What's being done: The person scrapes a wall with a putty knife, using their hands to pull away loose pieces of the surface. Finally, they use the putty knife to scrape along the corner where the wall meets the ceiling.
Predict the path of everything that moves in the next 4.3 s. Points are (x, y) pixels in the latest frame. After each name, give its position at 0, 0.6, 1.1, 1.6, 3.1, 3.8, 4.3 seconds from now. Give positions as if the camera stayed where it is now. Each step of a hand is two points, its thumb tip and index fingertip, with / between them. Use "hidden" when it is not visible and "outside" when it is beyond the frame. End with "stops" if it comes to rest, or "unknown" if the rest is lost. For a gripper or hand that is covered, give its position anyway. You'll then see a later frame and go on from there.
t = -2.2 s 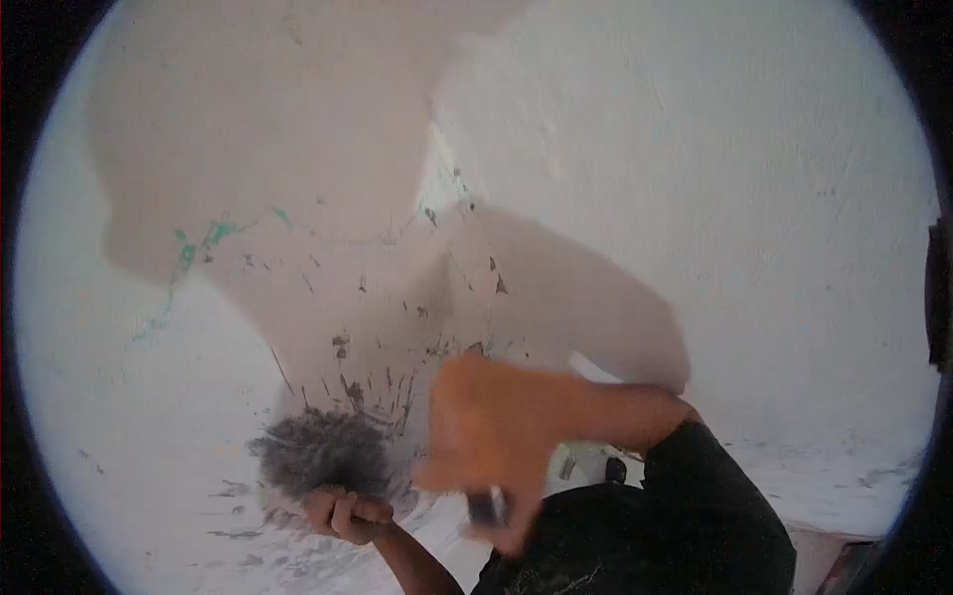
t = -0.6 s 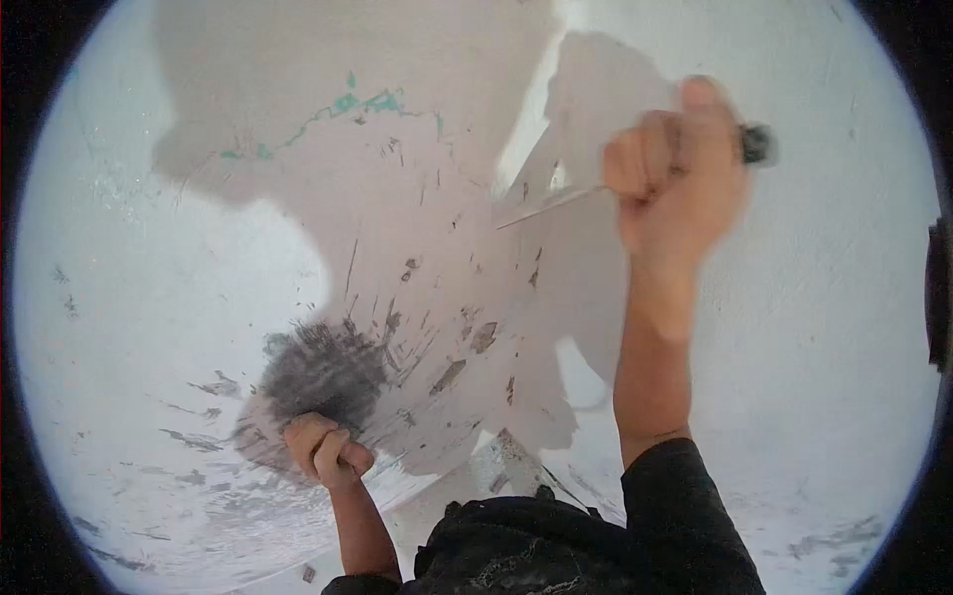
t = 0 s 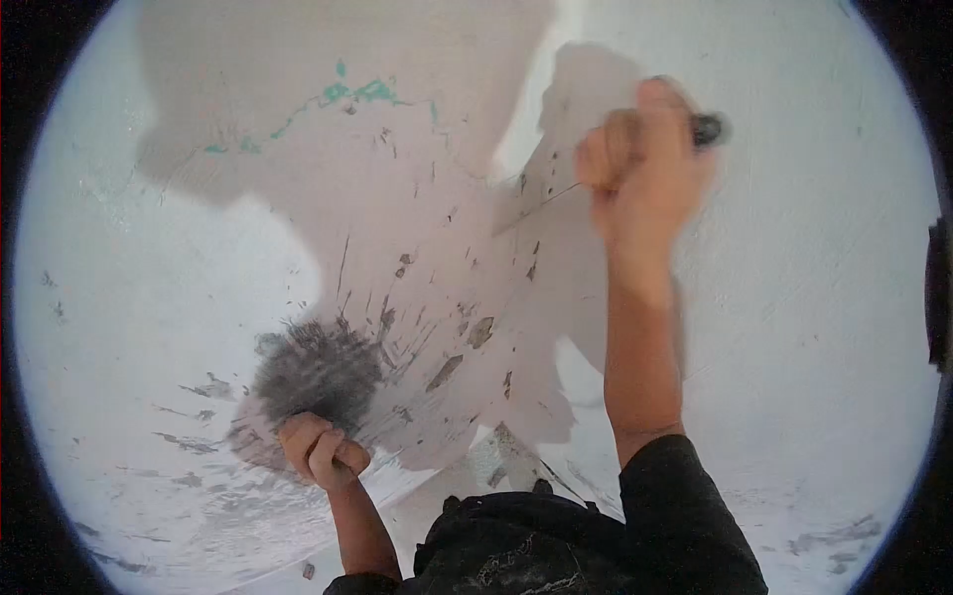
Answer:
putty knife with black handle: (599, 173) (615, 186) (611, 185) (642, 198) (674, 170) (612, 205) (550, 474)
left hand: (347, 448)/(336, 429) (333, 437)/(337, 427) (340, 443)/(334, 426) (352, 450)/(336, 427) (342, 442)/(340, 424) (355, 449)/(334, 424) (433, 438)/(435, 431)
right hand: (636, 81)/(645, 148) (721, 106)/(710, 185) (710, 108)/(709, 181) (718, 122)/(707, 194) (730, 81)/(717, 157) (603, 185)/(608, 225) (568, 468)/(540, 481)

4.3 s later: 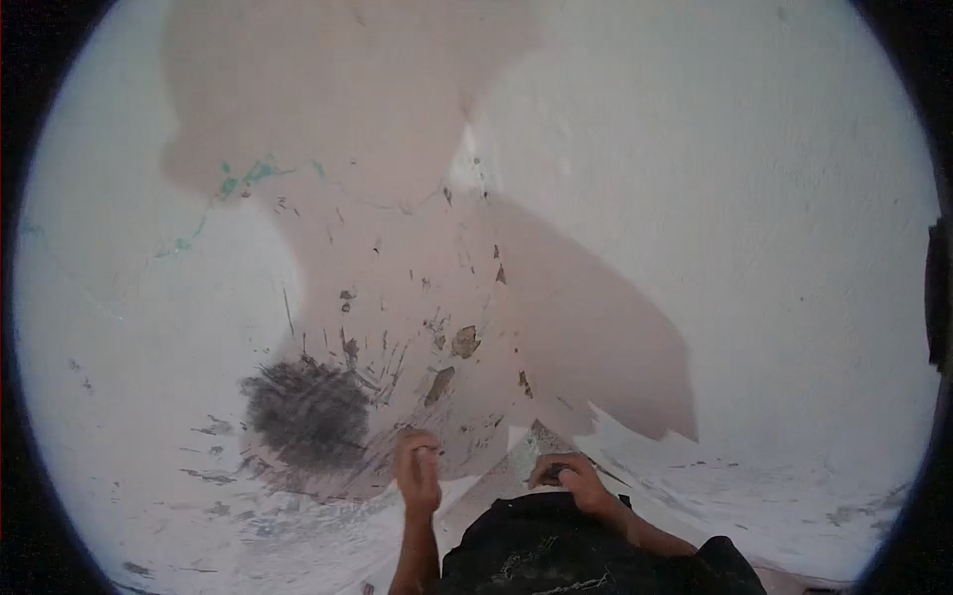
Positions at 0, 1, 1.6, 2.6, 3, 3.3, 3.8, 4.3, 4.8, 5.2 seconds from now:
putty knife with black handle: (545, 476) (512, 357) (513, 346) (503, 348) (499, 345) (505, 348) (494, 352) (491, 343) (486, 327) (484, 346)
left hand: (432, 450)/(434, 443) (479, 310)/(492, 298) (477, 301)/(496, 298) (477, 293)/(497, 275) (481, 297)/(493, 275) (482, 294)/(494, 273) (471, 300)/(489, 279) (471, 300)/(493, 278) (474, 283)/(493, 259) (468, 298)/(489, 276)
right hand: (560, 469)/(539, 483) (533, 399)/(530, 355) (535, 385)/(524, 352) (520, 385)/(517, 346) (525, 388)/(513, 355) (523, 386)/(519, 347) (515, 390)/(507, 351) (516, 393)/(509, 350) (510, 382)/(503, 338) (510, 392)/(503, 347)

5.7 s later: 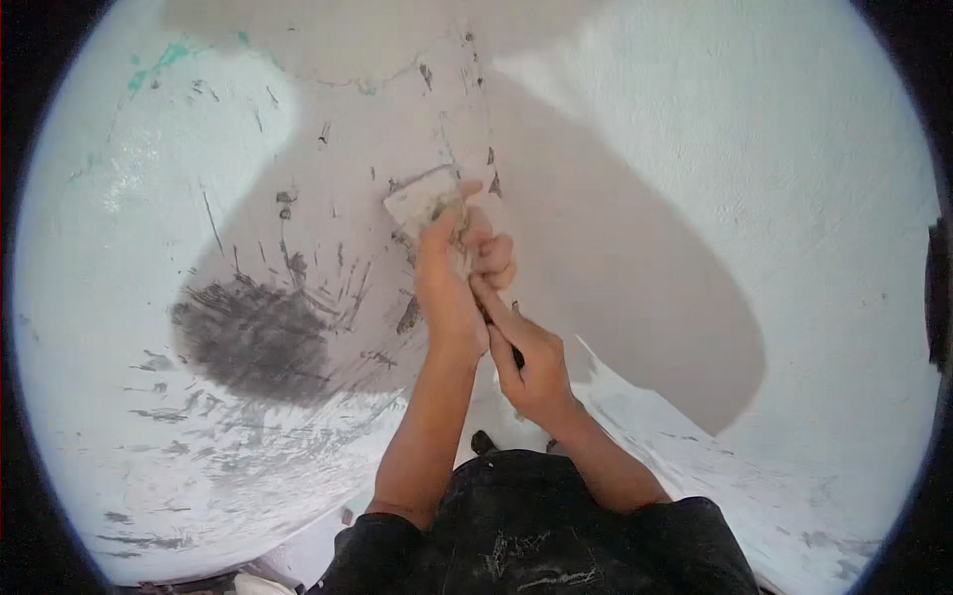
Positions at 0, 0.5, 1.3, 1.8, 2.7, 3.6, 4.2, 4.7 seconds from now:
putty knife with black handle: (468, 271) (469, 266) (464, 271) (473, 247) (472, 258) (469, 256) (457, 253) (470, 251)
left hand: (452, 211)/(478, 187) (451, 211)/(478, 184) (440, 192)/(482, 161) (458, 192)/(487, 209) (456, 197)/(478, 209) (464, 201)/(483, 202) (452, 197)/(473, 191) (454, 208)/(476, 200)

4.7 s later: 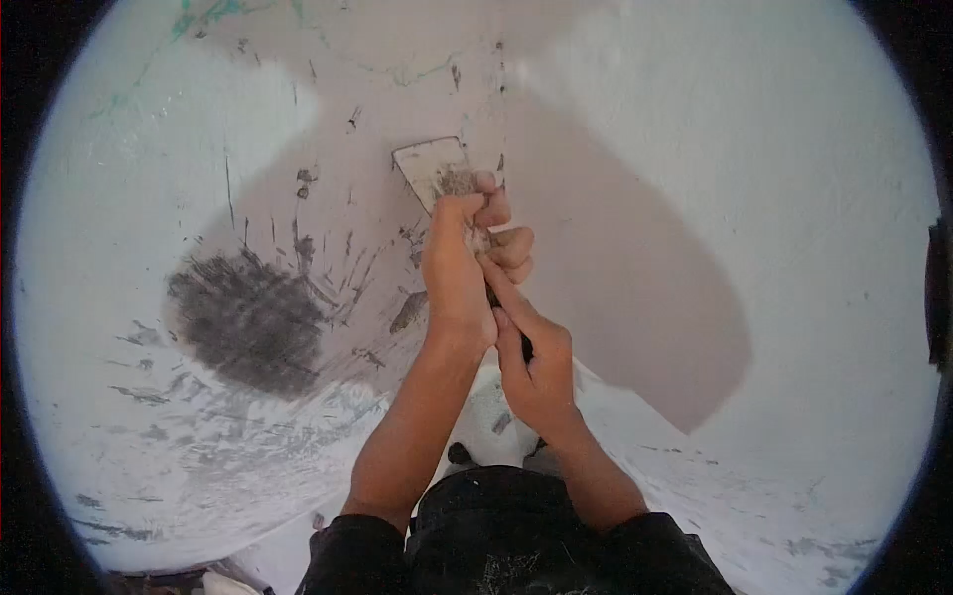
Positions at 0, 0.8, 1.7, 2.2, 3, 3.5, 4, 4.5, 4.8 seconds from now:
putty knife with black handle: (479, 250) (469, 257) (467, 246) (465, 286) (465, 321) (489, 203) (476, 234) (484, 219) (490, 202)
left hand: (470, 207)/(489, 202) (473, 193)/(495, 188) (478, 186)/(495, 178) (465, 241)/(481, 227) (454, 257)/(487, 237) (491, 156)/(514, 160) (495, 186)/(507, 181) (499, 169)/(511, 163) (500, 162)/(512, 157)
right hand: (496, 329)/(487, 277) (495, 312)/(487, 258) (494, 323)/(484, 262) (488, 354)/(480, 299) (485, 373)/(480, 328) (495, 292)/(499, 229) (490, 309)/(494, 247) (492, 285)/(499, 229) (495, 284)/(502, 221)

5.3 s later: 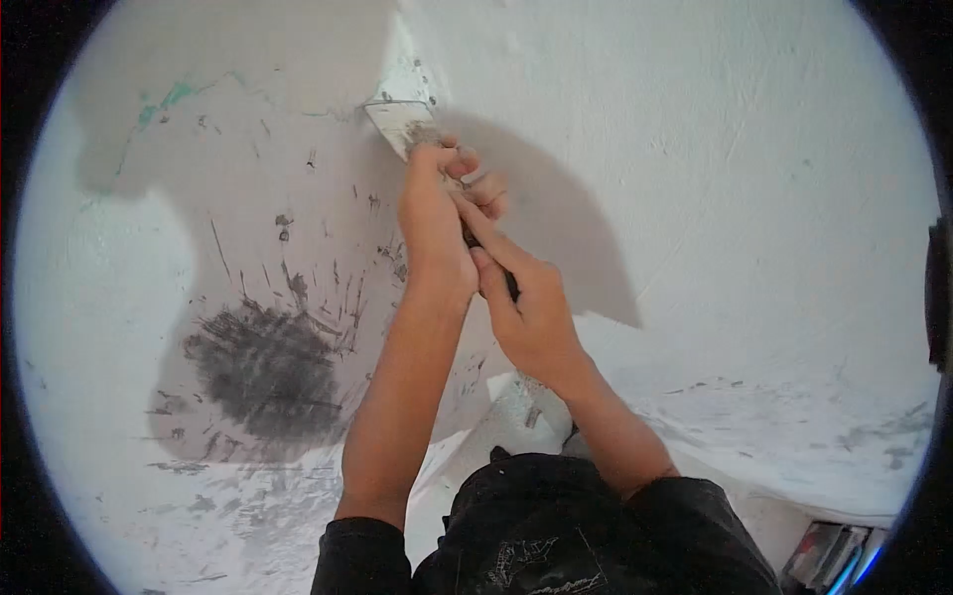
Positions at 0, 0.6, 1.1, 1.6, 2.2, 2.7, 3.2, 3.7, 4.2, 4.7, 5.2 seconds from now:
putty knife with black handle: (451, 193) (447, 203) (451, 192) (467, 200) (523, 465) (469, 228) (456, 244) (462, 193) (462, 191) (468, 191) (477, 188)
left hand: (448, 159)/(454, 151) (455, 157)/(457, 152) (452, 163)/(456, 157) (465, 159)/(465, 156) (498, 435)/(514, 430) (451, 177)/(486, 169) (437, 199)/(464, 187) (451, 156)/(467, 151) (454, 165)/(466, 155) (456, 163)/(466, 150) (465, 161)/(477, 148)
right hand: (477, 269)/(467, 211) (486, 260)/(474, 202) (484, 260)/(471, 211) (503, 255)/(487, 208) (551, 484)/(533, 459) (493, 292)/(481, 235) (479, 302)/(468, 257) (488, 266)/(471, 220) (488, 266)/(472, 213) (498, 260)/(480, 204) (500, 257)/(483, 202)

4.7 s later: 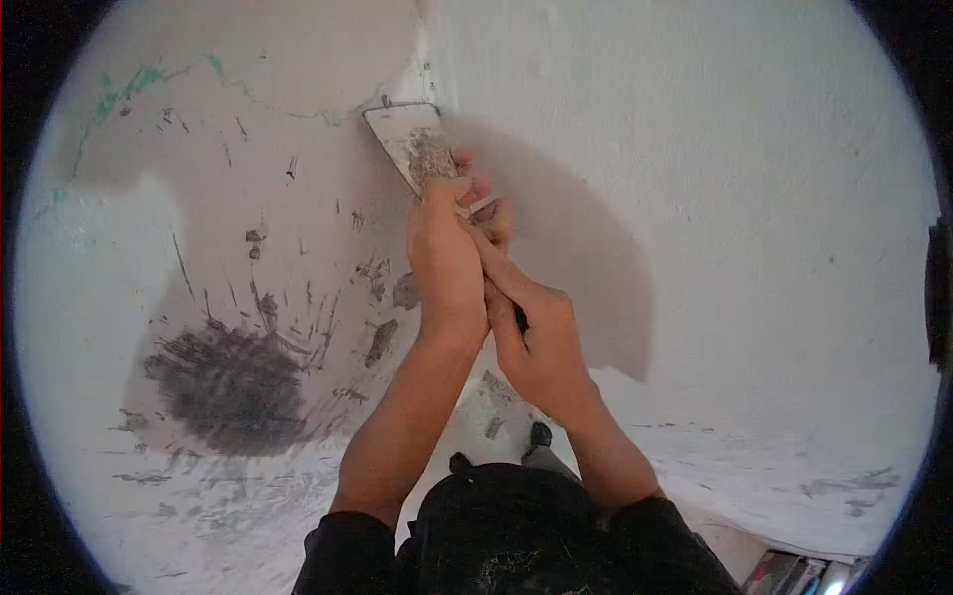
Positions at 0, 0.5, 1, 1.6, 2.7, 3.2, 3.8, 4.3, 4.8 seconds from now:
putty knife with black handle: (463, 220) (473, 218) (478, 462) (528, 428) (335, 137) (339, 121) (383, 138) (303, 177) (311, 334)
left hand: (455, 188)/(465, 171) (465, 187)/(478, 171) (438, 444)/(456, 438) (461, 411)/(487, 404) (396, 442)/(406, 438) (395, 439)/(404, 437) (399, 430)/(409, 428) (397, 432)/(408, 431) (391, 439)/(401, 437)
right hand: (487, 300)/(475, 237) (490, 296)/(478, 234) (505, 465)/(489, 434) (594, 513)/(539, 490) outside/(443, 101) outside/(437, 67) outside/(495, 71) outside/(416, 125) (338, 491)/(325, 395)

